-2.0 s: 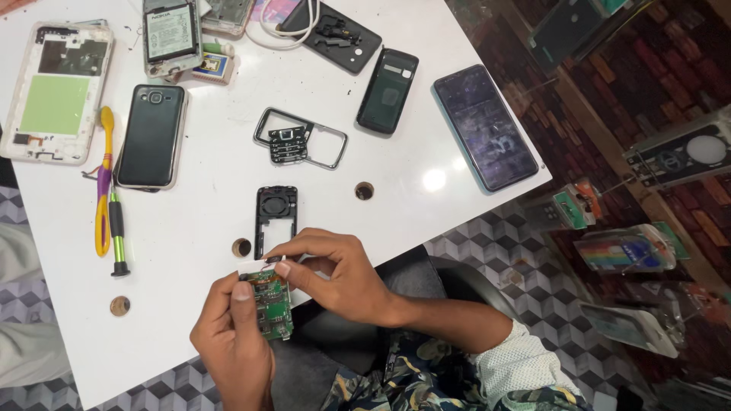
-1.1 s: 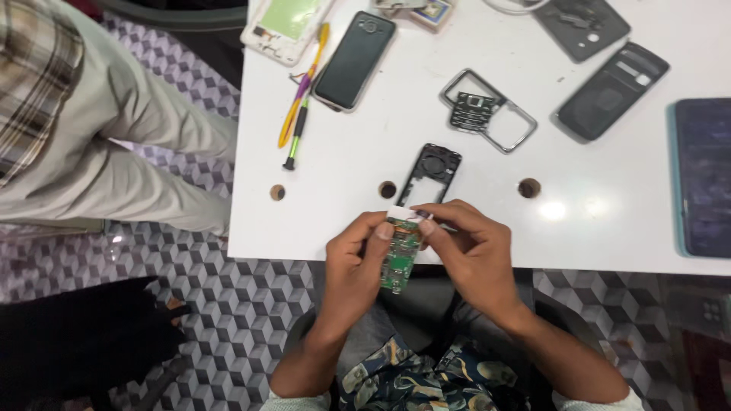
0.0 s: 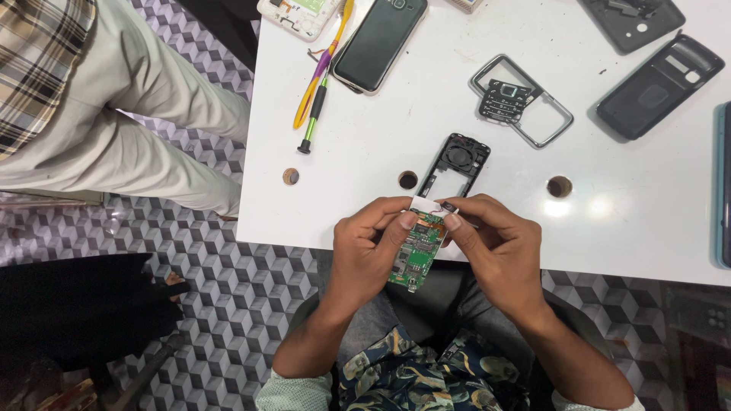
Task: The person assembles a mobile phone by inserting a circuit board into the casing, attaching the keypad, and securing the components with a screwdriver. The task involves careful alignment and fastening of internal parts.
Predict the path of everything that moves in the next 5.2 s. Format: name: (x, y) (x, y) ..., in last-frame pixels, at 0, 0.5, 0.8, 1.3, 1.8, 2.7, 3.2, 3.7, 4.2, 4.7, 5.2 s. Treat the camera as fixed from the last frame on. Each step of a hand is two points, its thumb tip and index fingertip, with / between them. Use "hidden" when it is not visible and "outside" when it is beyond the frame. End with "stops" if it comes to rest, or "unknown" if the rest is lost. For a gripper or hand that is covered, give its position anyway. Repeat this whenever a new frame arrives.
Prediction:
left hand: (411, 216)/(417, 202) (414, 216)/(417, 202) (416, 216)/(419, 202) (417, 217)/(419, 201) (415, 214)/(418, 200) (417, 217)/(419, 201) (406, 231)/(408, 216) (410, 234)/(407, 215) (415, 231)/(411, 216) stops
right hand: (450, 220)/(441, 204) (457, 214)/(450, 204) (457, 213)/(452, 202) (457, 208)/(455, 195) (454, 217)/(456, 203) (460, 218)/(459, 205) (471, 238)/(476, 232) (464, 236)/(468, 231) stops

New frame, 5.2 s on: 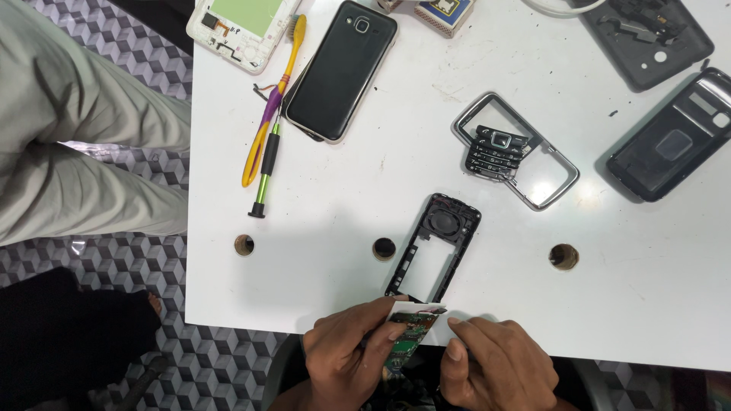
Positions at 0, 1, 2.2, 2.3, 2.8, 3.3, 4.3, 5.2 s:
green phone circuit board with screen: (410, 335) (412, 360) (401, 328) (401, 328) (405, 315) (409, 306) (414, 308) (421, 306)
left hand: (399, 317)/(393, 299) (406, 327)/(406, 300) (391, 295)/(406, 272) (392, 292)/(407, 271) (396, 272)/(410, 255) (384, 275)/(412, 248) (414, 261)/(428, 253) (416, 276)/(432, 245)
right hand: (455, 323)/(461, 317) (500, 309)/(491, 309) (489, 291)/(487, 296) (493, 289)/(488, 292) (432, 319)/(444, 292) (437, 302)/(437, 291) (445, 304)/(442, 295) (454, 299)/(449, 289)

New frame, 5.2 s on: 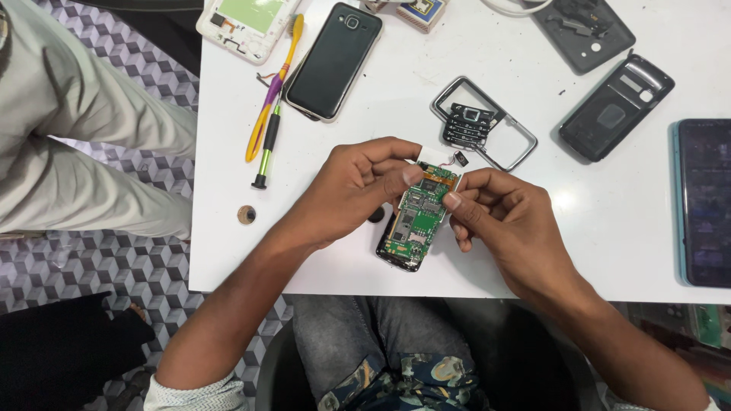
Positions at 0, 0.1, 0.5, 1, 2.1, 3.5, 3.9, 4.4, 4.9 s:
green phone circuit board with screen: (421, 209) (421, 209) (406, 189) (406, 186) (404, 182) (409, 164) (402, 170) (400, 204) (406, 207)
left hand: (416, 172)/(428, 159) (416, 177)/(428, 156) (401, 159)/(408, 141) (399, 153)/(401, 146) (381, 164)/(417, 122) (406, 177)/(403, 105) (405, 185)/(394, 120) (414, 207)/(387, 156) (425, 216)/(393, 158)
right hand: (448, 199)/(444, 199) (450, 199)/(445, 199) (474, 188)/(475, 176) (445, 198)/(451, 152) (424, 180)/(430, 138) (412, 209)/(430, 125) (416, 219)/(434, 128) (436, 231)/(431, 143) (431, 232)/(427, 161)

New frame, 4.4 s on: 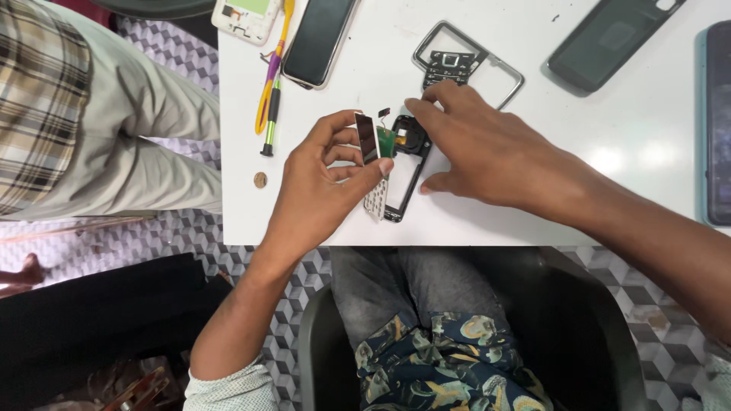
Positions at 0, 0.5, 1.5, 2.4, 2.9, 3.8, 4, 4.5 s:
green phone circuit board with screen: (377, 163) (381, 167) (312, 155) (250, 182) (249, 182) (241, 181) (237, 174) (234, 171)
black phone inner housing frame: (403, 169) (399, 176) (383, 178) (381, 177) (386, 176) (404, 166) (411, 165) (417, 169)
left hand: (388, 166)/(362, 115) (400, 174)/(367, 117) (321, 173)/(278, 105) (250, 198)/(216, 140) (248, 194)/(219, 140) (227, 183)/(211, 129) (224, 177)/(206, 121) (220, 176)/(207, 116)
right hand: (422, 190)/(411, 96) (416, 191)/(410, 116) (417, 188)/(402, 128) (422, 188)/(401, 123) (433, 184)/(408, 129) (444, 171)/(441, 150) (451, 175)/(437, 150) (448, 182)/(432, 157)

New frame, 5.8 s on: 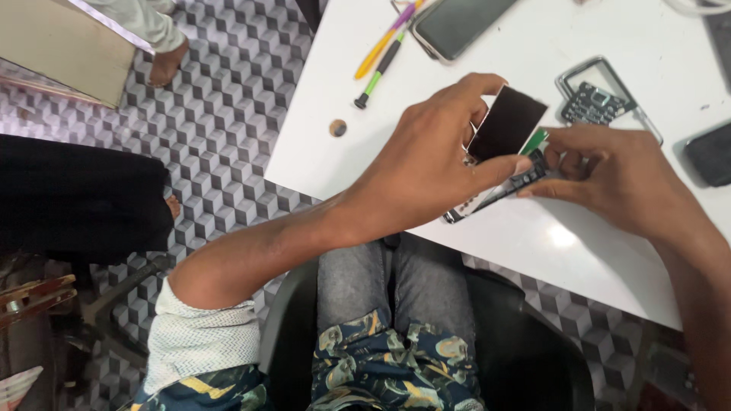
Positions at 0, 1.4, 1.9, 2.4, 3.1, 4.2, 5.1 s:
green phone circuit board with screen: (497, 151) (505, 176) (504, 177) (506, 184) (497, 184) (489, 190) (482, 192)
black phone inner housing frame: (503, 186) (518, 189) (516, 187) (516, 188) (499, 195) (481, 196) (481, 195)
left hand: (518, 166)/(499, 84) (509, 204)/(514, 138) (509, 202)/(518, 139) (511, 209)/(527, 139) (508, 209)/(516, 147) (441, 218)/(459, 172) (448, 224)/(467, 173)
right hand: (533, 199)/(542, 157) (529, 205)/(527, 146) (527, 207)/(525, 145) (526, 207)/(525, 146) (530, 208)/(531, 150) (521, 210)/(524, 151) (518, 212)/(520, 150)

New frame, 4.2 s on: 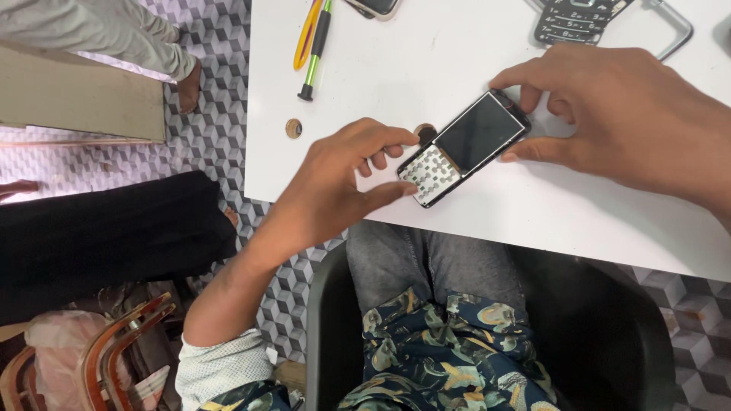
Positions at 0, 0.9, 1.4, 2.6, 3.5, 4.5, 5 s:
left hand: (413, 195)/(417, 140) (425, 199)/(427, 139) (423, 201)/(427, 140) (400, 185)/(398, 159) (401, 182)/(402, 156) (399, 179)/(406, 152) (403, 176)/(406, 151)
right hand: (513, 160)/(506, 88) (511, 163)/(500, 89) (514, 164)/(497, 86) (472, 212)/(439, 174) (488, 207)/(456, 176) stops

